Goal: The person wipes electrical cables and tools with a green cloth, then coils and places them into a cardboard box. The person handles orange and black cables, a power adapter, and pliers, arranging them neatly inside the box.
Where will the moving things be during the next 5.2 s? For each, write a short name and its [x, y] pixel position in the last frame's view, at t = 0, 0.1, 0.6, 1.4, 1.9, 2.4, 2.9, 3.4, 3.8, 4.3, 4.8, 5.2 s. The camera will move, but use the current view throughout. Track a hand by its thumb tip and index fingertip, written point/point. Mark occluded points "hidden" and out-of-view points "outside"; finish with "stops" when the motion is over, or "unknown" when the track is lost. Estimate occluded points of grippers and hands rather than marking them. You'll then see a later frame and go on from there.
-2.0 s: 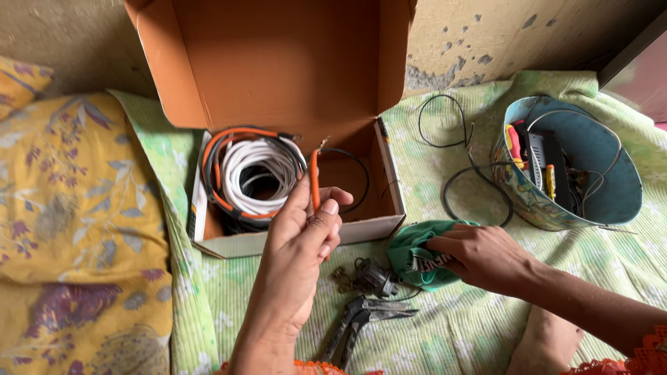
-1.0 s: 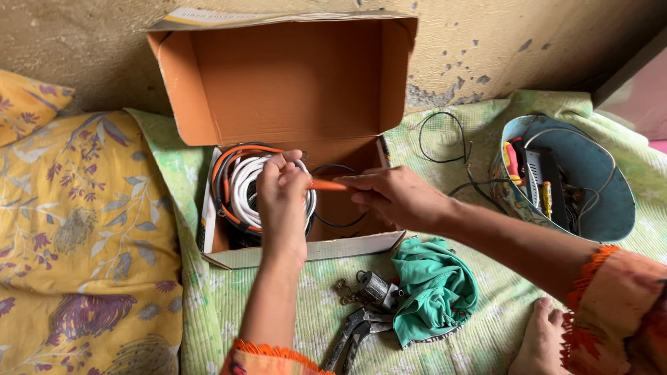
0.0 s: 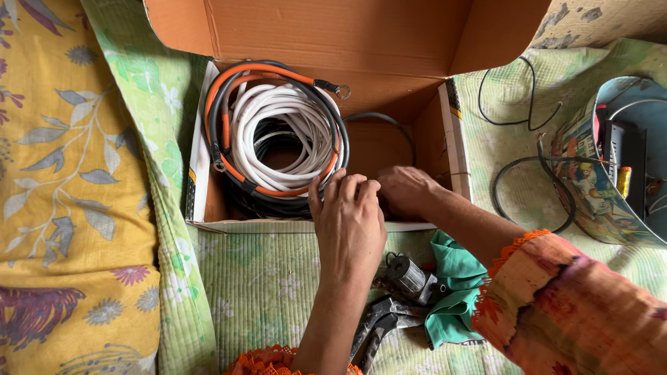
short orange cable: [387, 205] [387, 205] [385, 207] [377, 203] [372, 200] stops
green cloth: [456, 292] [456, 292] [456, 292] [456, 292] [480, 284] [512, 278] [489, 265] [488, 256] [524, 246] [619, 251] [614, 257] [595, 262]
black metal pliers: [381, 308] [381, 308] [381, 308] [381, 308] [381, 308] [381, 308] [381, 308] [373, 320] [421, 310] [379, 295] [372, 306] [372, 306]
left hand: [372, 202]/[371, 190] [371, 203]/[370, 191] [370, 206]/[368, 188] [406, 218]/[414, 201] [458, 308]/[443, 281] [433, 313]/[435, 287] [417, 315]/[421, 301] [415, 324]/[419, 300] [422, 309]/[422, 298] [356, 273]/[344, 253] [427, 311]/[438, 292] [448, 313]/[449, 305]
right hand: [383, 199]/[382, 194] [381, 205]/[381, 202] [384, 201]/[373, 194] [482, 323]/[455, 292] [494, 278]/[476, 260] [573, 242]/[535, 213] [527, 255]/[512, 246] [532, 239]/[517, 232] [599, 229]/[589, 219] outside outside outside/[663, 218]

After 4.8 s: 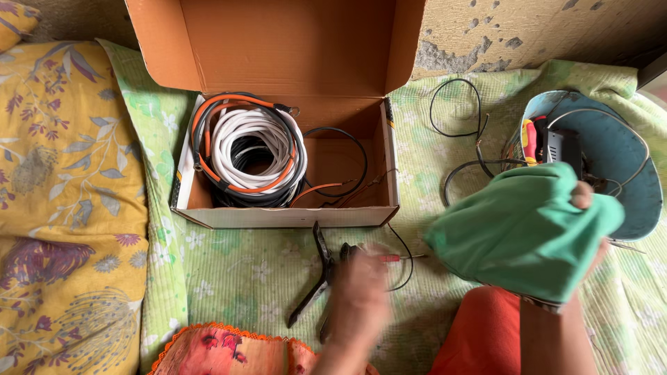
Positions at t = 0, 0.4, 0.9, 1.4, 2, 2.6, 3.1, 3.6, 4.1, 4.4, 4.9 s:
green cloth: [521, 231] [498, 233] [446, 243] [443, 229] [430, 230] [439, 247] [431, 237] [453, 233] [338, 249] [339, 255] [339, 258]
black power adapter with cord: [352, 255] [352, 255] [343, 251] [355, 256] hidden hidden [389, 245] [367, 226] [337, 228] stops
left hand: [371, 284]/[381, 268] [403, 295]/[405, 288] [393, 217]/[390, 215] [407, 286]/[400, 293] [390, 205]/[394, 203] [378, 164]/[383, 144] [364, 243]/[382, 225] [339, 230]/[365, 220] [341, 245]/[355, 228] [334, 255]/[350, 230] [333, 246]/[345, 230]
right hand: [574, 203]/[554, 192] [566, 206]/[539, 191] [407, 237]/[407, 224] [488, 196]/[494, 189] [420, 220]/[413, 197] [397, 246]/[396, 226] [443, 218]/[428, 199] [482, 195]/[466, 189] [336, 236]/[341, 198] [333, 247]/[340, 197] [360, 255]/[355, 224]

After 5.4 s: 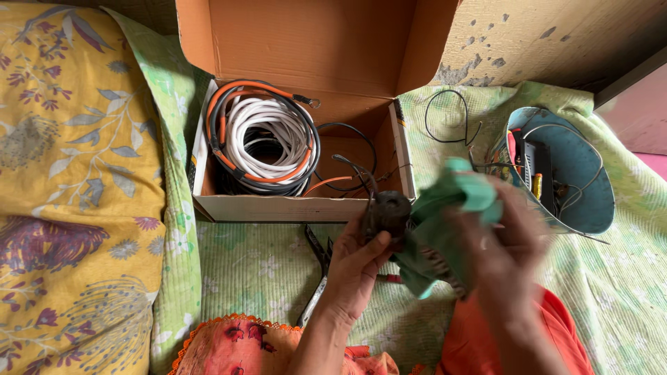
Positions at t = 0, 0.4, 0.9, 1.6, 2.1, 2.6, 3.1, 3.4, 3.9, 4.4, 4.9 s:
green cloth: [443, 227] [404, 235] [399, 233] [436, 243] [394, 252] [385, 248] [394, 247] [390, 245] [400, 238] [399, 238] [378, 232]
black power adapter with cord: [387, 216] [372, 222] [368, 215] [396, 217] [371, 220] [370, 215] [377, 222] [368, 224] [377, 216] [369, 216] hidden
left hand: [384, 238]/[381, 207] [372, 239]/[381, 232] [368, 222]/[382, 224] [395, 239]/[390, 211] [383, 239]/[375, 207] [383, 240]/[372, 204] [388, 243]/[380, 212] [381, 238]/[371, 207] [381, 234]/[387, 219] [370, 229]/[379, 213] [369, 232]/[391, 223]
right hand: [449, 214]/[458, 185] [384, 231]/[390, 202] [387, 226]/[396, 192] [433, 209]/[438, 176] [401, 232]/[388, 198] [395, 225]/[383, 189] [401, 204]/[401, 182] [386, 219]/[395, 180] [414, 193]/[407, 189] [408, 225]/[421, 200] [385, 239]/[409, 213]

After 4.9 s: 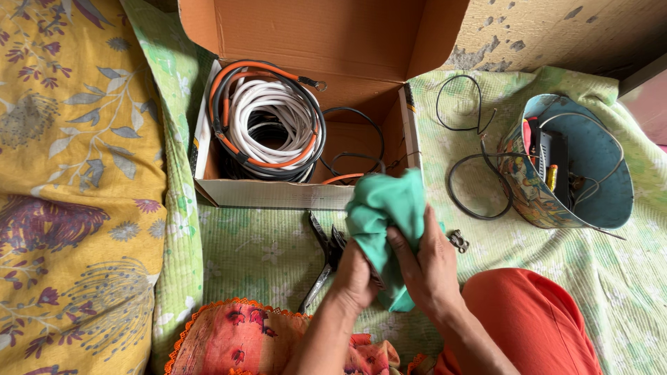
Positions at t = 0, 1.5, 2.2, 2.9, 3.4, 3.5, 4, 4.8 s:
green cloth: [388, 224] [416, 229] [416, 243] [403, 239] [415, 253] [428, 258] [418, 262] [411, 262]
black power adapter with cord: hidden [382, 203] [385, 203] [387, 201] [386, 209] [390, 209] [401, 254] [384, 177]
left hand: [379, 223]/[402, 215] [381, 213]/[404, 210] [383, 214]/[394, 202] [384, 220]/[396, 210] [396, 229]/[396, 209] [398, 228]/[396, 206] [423, 271]/[405, 245] [400, 195]/[371, 159]
right hand: [395, 231]/[421, 205] [396, 227]/[432, 212] [423, 211]/[412, 210] [390, 242]/[397, 200] [410, 252]/[423, 224] [425, 254]/[437, 223] [394, 221]/[403, 214] [436, 235]/[428, 226]

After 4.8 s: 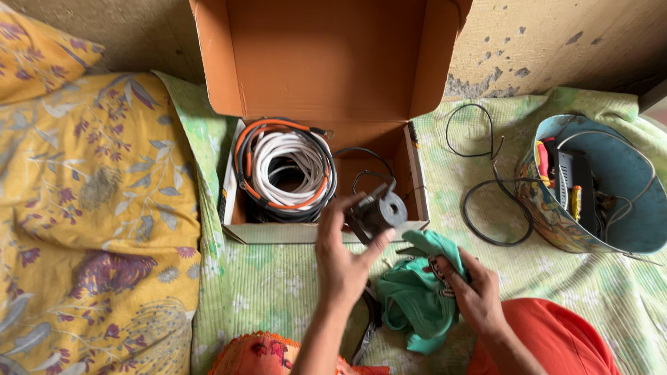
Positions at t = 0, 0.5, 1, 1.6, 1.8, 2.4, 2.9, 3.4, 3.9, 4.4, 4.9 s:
green cloth: [419, 292] [416, 283] [412, 274] [411, 279] [412, 278] [403, 245] [408, 277] [414, 293] [422, 302] [428, 294] [428, 295]
black power adapter with cord: [375, 216] [358, 180] [360, 148] [364, 160] [362, 161] [352, 164] stops
left hand: [390, 232]/[360, 201] [351, 198]/[351, 162] [353, 161]/[350, 131] [348, 165]/[348, 154] [347, 169]/[346, 154] [432, 203]/[437, 204] [404, 222]/[410, 198] [378, 264]/[387, 243] [366, 295]/[380, 270] [360, 315]/[359, 285] [371, 297]/[353, 262]
right hand: [441, 263]/[435, 255] [435, 255]/[429, 250] [431, 260]/[430, 250] [431, 262]/[429, 252] [431, 262]/[427, 252] [432, 259]/[430, 245] [421, 261]/[419, 251] [425, 268]/[422, 257] [445, 282]/[439, 268] [464, 271]/[453, 262] [463, 272]/[451, 264]

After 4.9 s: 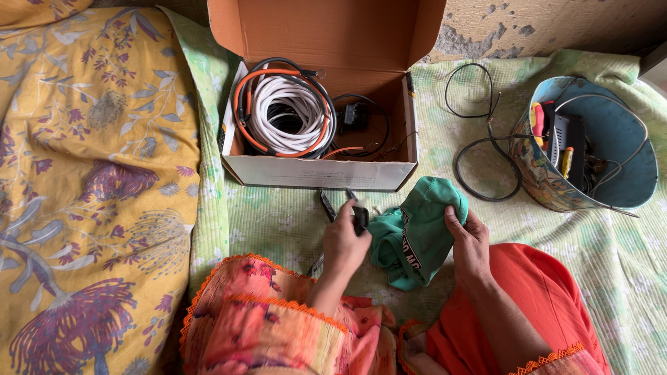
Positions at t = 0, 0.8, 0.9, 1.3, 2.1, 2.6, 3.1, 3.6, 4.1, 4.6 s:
green cloth: [417, 231] [443, 191] [418, 181] [345, 180] [364, 133] [363, 175] [376, 159] [370, 199] [383, 178] [443, 128]
black metal pliers: [359, 219] [385, 134] [399, 146] [392, 135] [402, 138] [381, 139] [420, 163] [400, 151] [405, 160] [412, 164]
left hand: [364, 233]/[350, 201] [355, 149]/[369, 124] [367, 154]/[379, 130] [347, 163]/[361, 138] [357, 161]/[365, 132] [332, 154]/[348, 126] [375, 165]/[397, 160] [350, 161]/[364, 154] [380, 179]/[379, 165] [376, 168]/[374, 160]
right hand: [450, 210]/[441, 204] [476, 173]/[476, 155] [431, 158]/[438, 129] [344, 194]/[347, 146] [360, 140]/[362, 99] [363, 211]/[352, 177] [392, 140]/[394, 129] [364, 193]/[375, 170] [374, 149]/[382, 123] [487, 83]/[483, 89]

